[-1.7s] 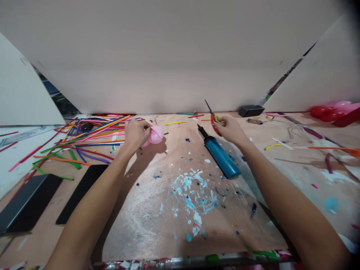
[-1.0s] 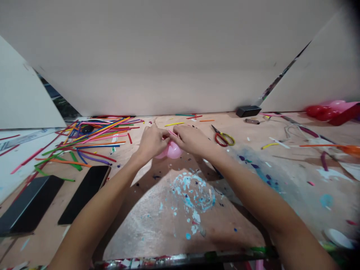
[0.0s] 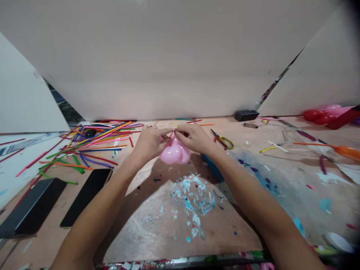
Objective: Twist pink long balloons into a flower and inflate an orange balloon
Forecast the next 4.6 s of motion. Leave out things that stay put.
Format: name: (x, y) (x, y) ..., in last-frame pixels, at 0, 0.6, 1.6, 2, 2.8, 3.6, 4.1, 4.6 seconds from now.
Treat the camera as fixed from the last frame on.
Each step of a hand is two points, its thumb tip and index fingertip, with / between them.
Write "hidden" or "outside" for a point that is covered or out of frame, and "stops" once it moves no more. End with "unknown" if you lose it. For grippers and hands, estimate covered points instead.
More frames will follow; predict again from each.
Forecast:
pink balloon flower: (175, 153) (186, 173) (170, 145) (172, 146) (176, 148) (176, 159) stops
left hand: (171, 139)/(176, 131) (181, 157)/(177, 161) (164, 135)/(166, 138) (164, 136)/(166, 140) (173, 137)/(173, 130) (172, 141)/(173, 142) (171, 141)/(175, 143) (173, 140)/(175, 138)
right hand: (176, 134)/(181, 141) (174, 134)/(182, 140) (169, 133)/(169, 135) (166, 136)/(172, 137) (171, 130)/(175, 138) (173, 144)/(179, 147) (174, 143)/(180, 149) (173, 140)/(177, 145)

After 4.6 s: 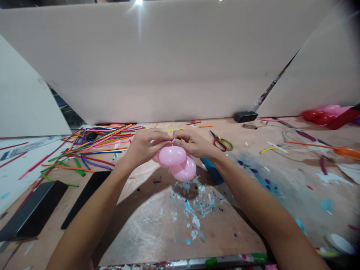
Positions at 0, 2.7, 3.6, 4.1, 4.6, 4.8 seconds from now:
pink balloon flower: (176, 161) (171, 132) (170, 135) (169, 142) (168, 134) (165, 133)
left hand: (171, 142)/(173, 140) (158, 127)/(154, 124) (172, 143)/(166, 133) (167, 139)/(166, 142) (167, 138)/(163, 128) (163, 132)/(160, 128)
right hand: (171, 142)/(175, 147) (173, 138)/(175, 127) (173, 140)/(172, 130) (182, 139)/(173, 135) (181, 123)/(171, 129) (171, 143)/(175, 121)

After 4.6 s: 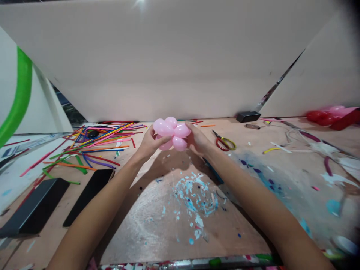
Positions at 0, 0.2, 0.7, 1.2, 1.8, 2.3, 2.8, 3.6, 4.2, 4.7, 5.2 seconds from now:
pink balloon flower: (172, 133) (168, 132) (175, 136) (179, 143) (174, 143) (178, 150) (175, 164) (171, 167) (171, 167) (170, 168) (173, 173)
left hand: (171, 136)/(166, 126) (166, 130)/(164, 126) (180, 150)/(177, 129) (178, 146)/(178, 135) (170, 143)/(168, 126) (179, 150)/(176, 139) (172, 160)/(168, 153) (170, 157)/(164, 155) (165, 151)/(164, 159) (166, 153)/(164, 158) (168, 160)/(158, 151)
right hand: (185, 121)/(175, 128) (175, 141)/(178, 120) (178, 134)/(180, 124) (176, 146)/(179, 124) (178, 129)/(183, 133) (174, 138)/(182, 137) (174, 164)/(177, 157) (175, 166)/(175, 154) (177, 167)/(178, 152) (175, 167)/(176, 153) (175, 164)/(174, 159)

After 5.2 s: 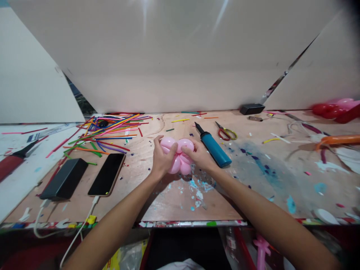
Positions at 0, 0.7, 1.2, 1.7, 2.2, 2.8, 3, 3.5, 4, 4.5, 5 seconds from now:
pink balloon flower: (178, 154) (177, 150) (176, 148) (175, 147) (174, 148) (176, 149) (178, 155) (178, 156) (179, 153) (182, 149) (182, 149)
left hand: (175, 143)/(165, 136) (177, 144)/(170, 135) (178, 145)/(169, 131) (176, 143)/(167, 135) (172, 138)/(165, 136) (172, 141)/(168, 133) (177, 156)/(175, 137) (181, 155)/(171, 148) (180, 151)/(174, 143) (185, 145)/(176, 144) (181, 141)/(180, 147)

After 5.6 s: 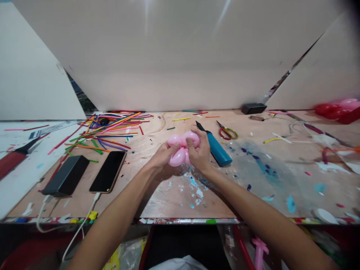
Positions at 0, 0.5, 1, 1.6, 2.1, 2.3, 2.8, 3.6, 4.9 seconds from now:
left hand: (184, 143)/(183, 146) (185, 147)/(182, 142) (186, 148)/(177, 141) (186, 149)/(179, 137) (183, 144)/(179, 142) (182, 142)/(180, 145) (180, 142)/(179, 146) (183, 144)/(178, 145) (178, 142)/(172, 131)

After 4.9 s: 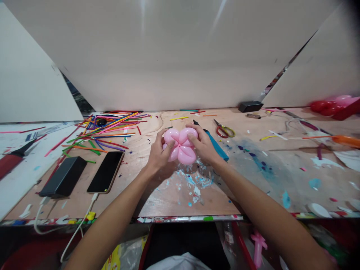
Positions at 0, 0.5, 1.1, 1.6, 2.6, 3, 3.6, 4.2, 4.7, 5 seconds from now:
pink balloon flower: (179, 145) (175, 135) (182, 134) (187, 126) (176, 135) (176, 139) (178, 138) (176, 139) (175, 139) (176, 142)
left hand: (174, 141)/(169, 130) (168, 146)/(165, 133) (176, 155)/(180, 143) (170, 141)/(161, 125) (176, 146)/(169, 138) (168, 139)/(168, 146) (170, 137)/(175, 139) (177, 143)/(171, 136) (177, 143)/(172, 138) (174, 146)/(174, 143)
right hand: (188, 133)/(185, 127) (188, 144)/(186, 132) (190, 139)/(183, 127) (190, 136)/(193, 125) (179, 146)/(184, 137) (182, 146)/(184, 135) (188, 133)/(186, 141) (176, 147)/(183, 134) (178, 145)/(180, 135) (182, 146)/(183, 132)

